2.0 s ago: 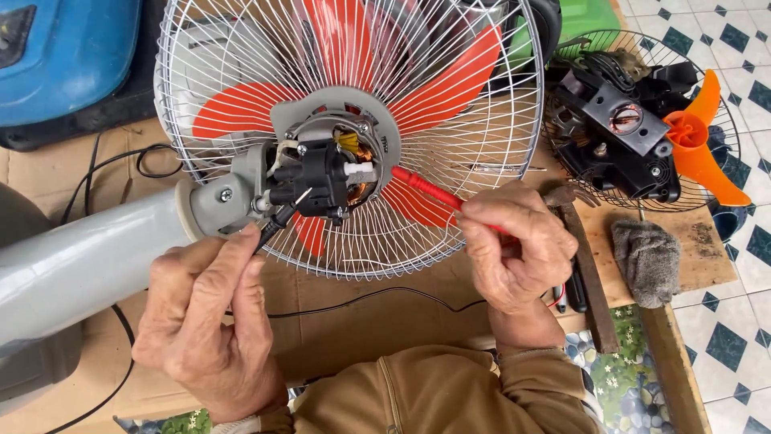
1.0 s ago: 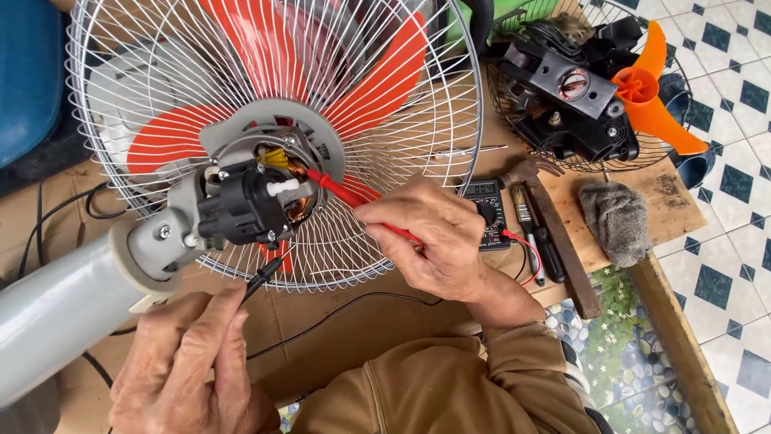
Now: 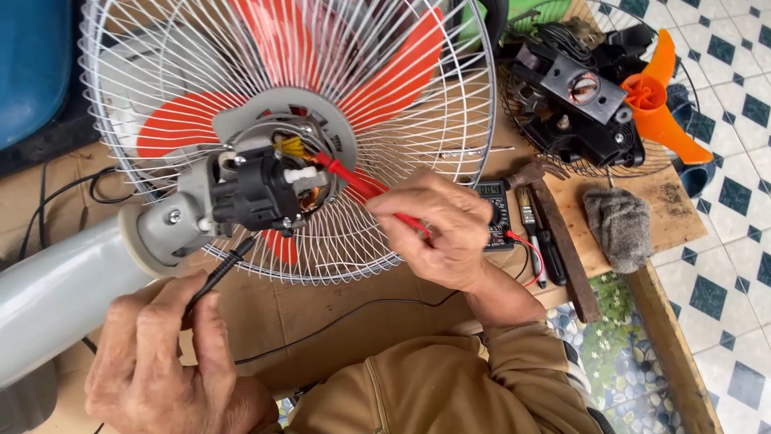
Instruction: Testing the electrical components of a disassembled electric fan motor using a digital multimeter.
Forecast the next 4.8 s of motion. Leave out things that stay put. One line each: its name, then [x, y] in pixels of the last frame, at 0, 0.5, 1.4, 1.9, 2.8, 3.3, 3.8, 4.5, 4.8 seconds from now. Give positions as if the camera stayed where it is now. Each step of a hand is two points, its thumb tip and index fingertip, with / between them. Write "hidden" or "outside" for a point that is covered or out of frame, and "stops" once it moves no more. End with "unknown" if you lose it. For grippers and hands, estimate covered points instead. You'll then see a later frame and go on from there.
red multimeter probe: [361, 184] [368, 188] [394, 220] [378, 209] [374, 208] [363, 219] [368, 216] [366, 211] [366, 219]
black multimeter probe: [219, 272] [222, 271] [284, 308] [314, 238] [314, 237] [316, 238] [311, 233] [319, 229] [318, 235]
left hand: [209, 290]/[204, 280] [220, 295]/[208, 286] [275, 320]/[277, 313] [291, 268]/[307, 265] [318, 267]/[319, 269] [308, 262]/[312, 262] [304, 265]/[314, 255] [301, 261]/[321, 253] [294, 271]/[317, 264]
right hand: [391, 206]/[386, 201] [403, 215]/[392, 194] [433, 217]/[411, 219] [407, 250]/[388, 227] [398, 250]/[388, 227] [373, 256]/[363, 232] [395, 257]/[379, 232] [391, 252]/[376, 229] [395, 257]/[377, 242]

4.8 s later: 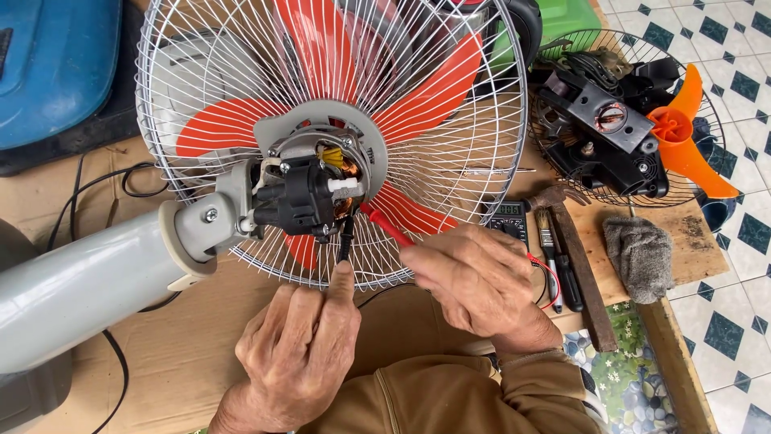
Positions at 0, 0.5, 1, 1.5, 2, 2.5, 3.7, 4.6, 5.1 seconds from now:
right hand: [421, 272]/[405, 256] [404, 272]/[387, 255] [427, 250]/[406, 239] [417, 248]/[403, 234] [419, 251]/[406, 235] [424, 253]/[407, 238] [416, 257]/[404, 242] [424, 255]/[416, 245] [428, 251]/[414, 235]

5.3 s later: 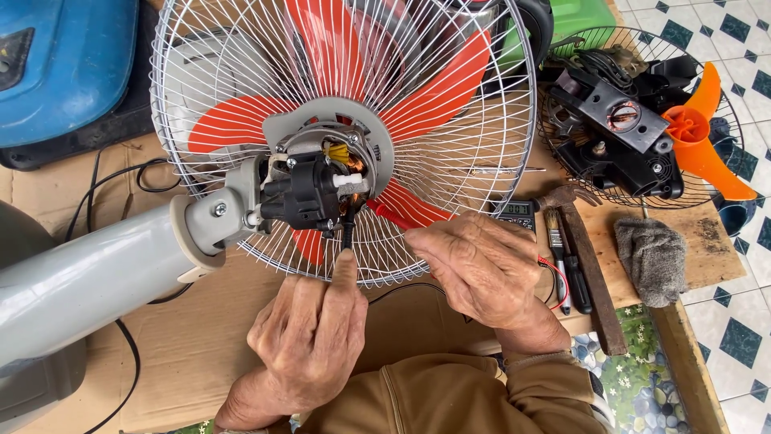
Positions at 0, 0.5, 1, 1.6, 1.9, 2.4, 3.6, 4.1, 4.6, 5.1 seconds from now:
red multimeter probe: [405, 224] [409, 226] [405, 227] [402, 230] [399, 229] [381, 232] [383, 227] [383, 235] stops
black multimeter probe: [347, 236] [350, 241] [346, 249] [353, 271] [317, 273] [281, 268] [275, 246] [290, 246] [295, 249] [296, 255]
left hand: [324, 272]/[348, 254] [321, 281]/[350, 262] [328, 286]/[343, 276] [334, 308]/[344, 296] [308, 310]/[305, 299] [272, 292]/[277, 294] [270, 267]/[271, 260] [284, 272]/[285, 263] [287, 283]/[289, 270] [291, 289]/[295, 278]
right hand: [417, 246]/[410, 233] [437, 249]/[420, 235] [434, 252]/[415, 235] [413, 249]/[409, 233] [412, 245]/[409, 231] [409, 243]/[405, 229] [398, 241]/[395, 234] [402, 252]/[389, 239] [393, 245]/[381, 229] [392, 246]/[383, 234]

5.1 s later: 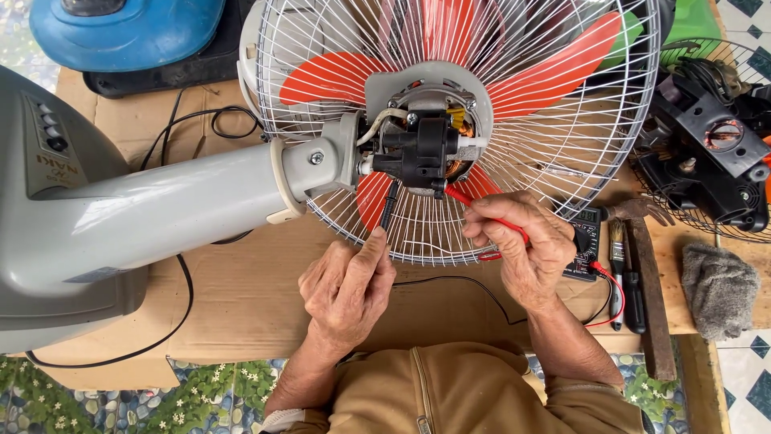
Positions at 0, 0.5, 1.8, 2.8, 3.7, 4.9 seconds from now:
red multimeter probe: [478, 207] [482, 202] [549, 164] [531, 141] [529, 147] [525, 145]
black multimeter probe: [387, 213] [389, 209] [357, 193] [354, 196] [360, 190] [352, 194]
left hand: [376, 246]/[381, 236] [377, 244]/[384, 233] [349, 218]/[342, 203] [344, 223]/[336, 207] [350, 212]/[340, 202] [347, 212]/[336, 202]
right hand: [488, 220]/[476, 208] [491, 217]/[480, 202] [601, 194]/[581, 166] [576, 163]/[557, 144] [573, 165]/[555, 147] [566, 165]/[544, 149]

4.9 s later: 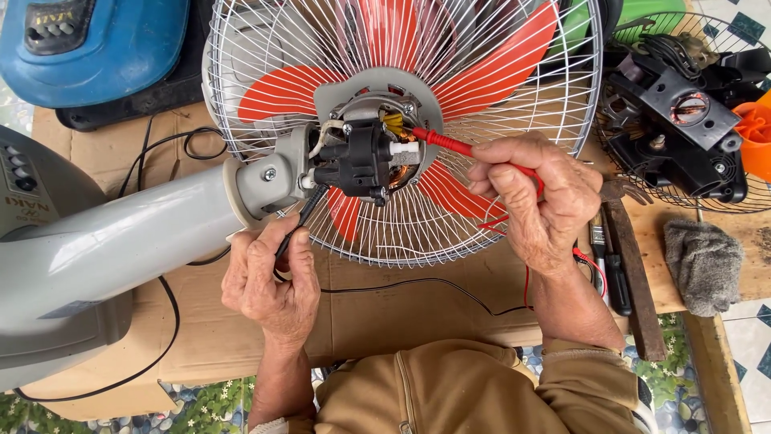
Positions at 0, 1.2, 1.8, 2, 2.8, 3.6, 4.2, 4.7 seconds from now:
red multimeter probe: [461, 147] [466, 142] [465, 130] [472, 132] [451, 149] [455, 155] [455, 152] [454, 148]
black multimeter probe: [305, 211] [309, 210] [308, 207] [307, 208] [307, 208] [317, 203] stops
left hand: [300, 229]/[290, 220] [303, 223]/[298, 213] [303, 223]/[298, 211] [301, 225]/[296, 213] [305, 225]/[298, 214] stops
right hand: [501, 164]/[483, 149] [501, 166]/[487, 145] [508, 138]/[492, 123] [519, 148]/[505, 128] [485, 171]/[475, 153] [481, 182]/[473, 163] [490, 174]/[477, 157] [479, 172]/[473, 155]

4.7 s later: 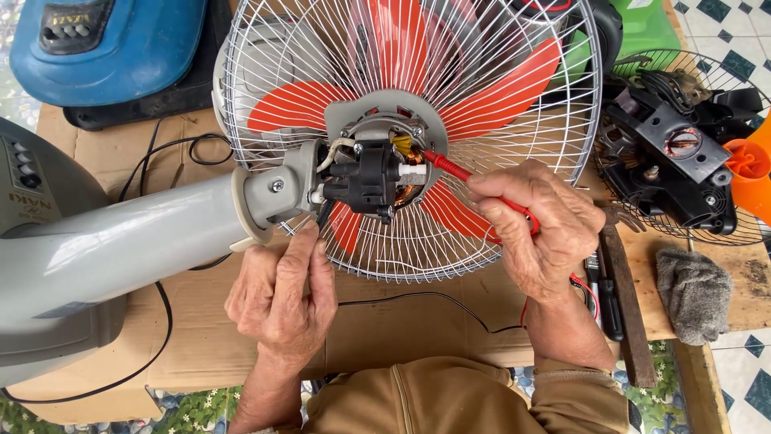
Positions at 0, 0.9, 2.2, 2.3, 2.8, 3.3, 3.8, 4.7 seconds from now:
red multimeter probe: [461, 174] [455, 175] [488, 196] [487, 201] [482, 185] [466, 220] [461, 217] [457, 222]
right hand: [485, 198]/[479, 181] [481, 199]/[476, 175] [516, 225]/[509, 204] [515, 229]/[507, 208] [530, 215]/[514, 205] [486, 253]/[484, 229] [467, 257]/[466, 234] [466, 260]/[462, 237]

